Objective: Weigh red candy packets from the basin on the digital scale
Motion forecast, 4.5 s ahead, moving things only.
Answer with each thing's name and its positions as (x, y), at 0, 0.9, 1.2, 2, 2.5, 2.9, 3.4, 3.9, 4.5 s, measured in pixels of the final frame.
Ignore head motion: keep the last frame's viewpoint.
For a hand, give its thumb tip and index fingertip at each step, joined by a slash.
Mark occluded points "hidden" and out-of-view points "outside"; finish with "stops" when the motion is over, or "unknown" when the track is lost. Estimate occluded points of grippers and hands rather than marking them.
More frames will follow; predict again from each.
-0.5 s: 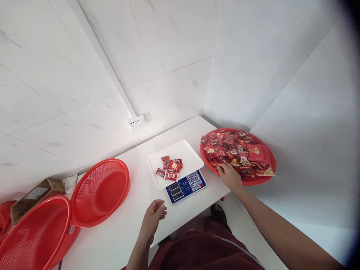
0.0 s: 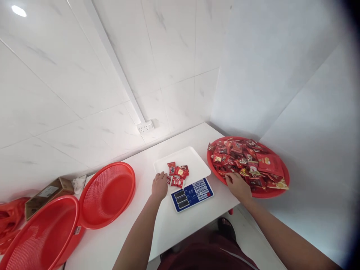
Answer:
dark red candy bar with white label: (167, 178) (122, 195) stops
red and white candy packet: (177, 181) (177, 181) (177, 183) (163, 186) (143, 186) (143, 186) (148, 184) (139, 189) (129, 184)
red candy packet with cream patch: (182, 173) (182, 173) (182, 173) (173, 176) (175, 177) (158, 180) (115, 188) stops
left hand: (164, 182)/(168, 174) (168, 185)/(166, 178) (177, 186)/(174, 182) (163, 185)/(162, 184) (160, 185)/(159, 181) (153, 179)/(154, 181) (149, 189)/(149, 182) (140, 190)/(140, 185) (175, 167)/(173, 162)
right hand: (227, 176)/(225, 176) (225, 176)/(223, 173) (188, 179)/(185, 175) (174, 180)/(172, 181) (180, 179)/(178, 176) (180, 178)/(179, 178) (186, 176)/(182, 171) (189, 176)/(186, 174) (190, 176)/(189, 173)

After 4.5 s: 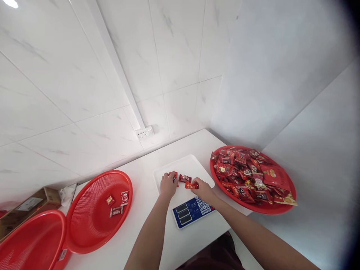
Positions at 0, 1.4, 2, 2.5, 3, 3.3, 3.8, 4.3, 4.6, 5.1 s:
red candy packet with black character: (173, 177) (104, 212) stops
dark red candy packet: (185, 178) (183, 180) (139, 178) (115, 197) stops
red candy packet with yellow emblem: hidden hidden hidden hidden hidden hidden hidden (187, 175) (175, 171) (175, 171)
left hand: (177, 178)/(174, 172) (124, 191)/(125, 189) (137, 180)/(138, 178) (158, 192)/(158, 193) (175, 193)/(174, 191) (184, 191)/(181, 189) (184, 195)/(181, 193) (180, 187)/(179, 185) (161, 193)/(155, 191) (164, 198)/(167, 199)
right hand: (194, 189)/(193, 186) (185, 183)/(181, 177) (189, 181)/(185, 175) (202, 184)/(203, 174) (224, 172)/(221, 165) (223, 171)/(223, 161) (223, 173)/(221, 167) (193, 173)/(191, 169) (209, 180)/(206, 173) unknown

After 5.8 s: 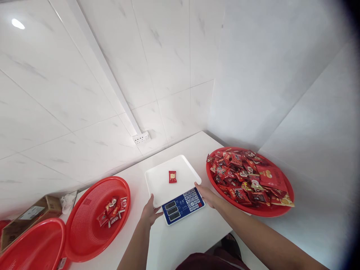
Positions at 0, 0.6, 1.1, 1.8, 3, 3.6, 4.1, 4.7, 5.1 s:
large red snack packet: (272, 177) (272, 177) (272, 175) (180, 194) (156, 176) stops
left hand: (154, 193)/(157, 197) (165, 192)/(160, 186) (167, 195)/(165, 192) (173, 188)/(171, 190) (166, 190)/(163, 185) (169, 194)/(168, 191) (172, 194)/(171, 191) (182, 192)/(182, 188) (168, 190)/(169, 189)
right hand: (195, 182)/(190, 189) (205, 180)/(203, 175) (263, 179)/(273, 172) (185, 183)/(178, 192) (191, 195)/(188, 187) (243, 178)/(241, 170) (241, 176)/(239, 166) (224, 172)/(220, 172) (177, 190)/(179, 190)

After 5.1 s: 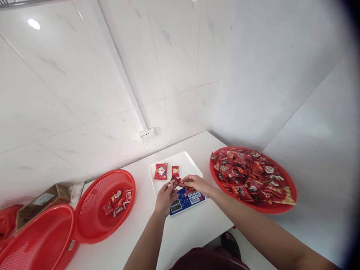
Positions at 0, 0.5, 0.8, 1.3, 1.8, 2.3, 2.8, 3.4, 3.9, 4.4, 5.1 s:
dark red candy packet with white figure: (175, 182) (167, 183) stops
dark red candy packet with white figure: (182, 184) (179, 182) (174, 182) (154, 194) (156, 195) (182, 215) (173, 174) (169, 173) stops
slim red candy: (190, 188) (188, 187) (183, 184) (182, 180) (172, 178) (172, 180) (172, 180) (172, 180) (172, 180) (172, 180) (123, 194)
left hand: (173, 183)/(174, 182) (170, 183)/(170, 182) (170, 182)/(170, 182) (153, 196)/(151, 196) (153, 197)/(151, 198) (181, 215)/(179, 215) (165, 205)/(164, 205) (153, 203)/(152, 202) (160, 196)/(160, 195) (172, 184)/(171, 181) (128, 197)/(126, 195)
right hand: (182, 183)/(183, 183) (180, 182)/(179, 180) (177, 176)/(179, 178) (179, 173)/(179, 174) (177, 178)/(177, 176) (183, 215)/(184, 218) (175, 175)/(176, 178) (196, 176)/(195, 176) (191, 179)/(191, 178) (187, 182)/(185, 181) (169, 190)/(170, 188)

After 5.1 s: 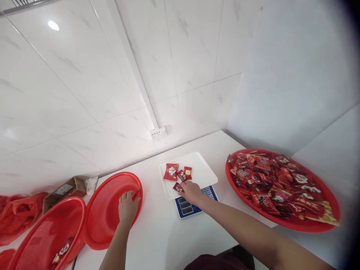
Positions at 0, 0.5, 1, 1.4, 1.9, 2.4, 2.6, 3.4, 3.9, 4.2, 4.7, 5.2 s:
large red snack packet: (171, 172) (171, 172) (171, 172) (172, 171) (171, 181) (138, 194) (124, 200) stops
dark red candy packet with white figure: (178, 187) (180, 184) (117, 214) stops
dark red candy packet with white figure: (182, 175) (182, 175) (182, 175) (184, 177) (185, 177) (185, 178) (184, 180) (145, 203) (112, 223) stops
left hand: (139, 196)/(137, 193) (176, 182)/(176, 184) (139, 185)/(137, 182) (174, 172)/(171, 166) (169, 183)/(172, 179) (140, 186)/(142, 184) (169, 182)/(169, 180) (145, 183)/(144, 179) unknown
right hand: (180, 192)/(181, 189) (181, 189)/(179, 184) (184, 180)/(181, 174) (188, 183)/(183, 176) (189, 183)/(185, 175) (189, 180)/(185, 177) (192, 178)/(187, 177) (191, 180)/(190, 174) (191, 188)/(192, 187) (215, 181)/(213, 180) (264, 201)/(263, 188) (287, 198)/(281, 183)

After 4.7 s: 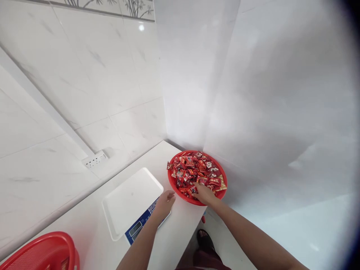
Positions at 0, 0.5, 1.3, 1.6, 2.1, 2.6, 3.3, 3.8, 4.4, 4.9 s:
red candy packet with black character: hidden hidden (203, 173) (199, 172) (200, 172) (178, 186) (135, 187) stops
red and cream candy packet: hidden hidden hidden hidden hidden hidden (121, 228) (142, 215) (140, 201) (140, 201)
bunch of small red candy packets: hidden hidden (188, 179) (190, 181) (191, 181) (172, 196) (115, 242) (125, 246) (143, 265) (145, 247)
left hand: (174, 197)/(175, 193) (197, 197)/(197, 186) (187, 173)/(186, 175) (189, 171)/(188, 172) (190, 171)/(190, 172) (173, 187)/(172, 185) (118, 230)/(116, 227) (124, 236)/(127, 234) (148, 253)/(151, 264) (144, 251)/(144, 253)
right hand: (195, 194)/(193, 183) (204, 185)/(200, 175) (197, 177)/(198, 172) (195, 175)/(195, 171) (196, 175)/(196, 172) (179, 184)/(176, 187) (144, 199)/(143, 198) (145, 212)/(146, 214) (142, 252)/(143, 256) (144, 237)/(146, 237)

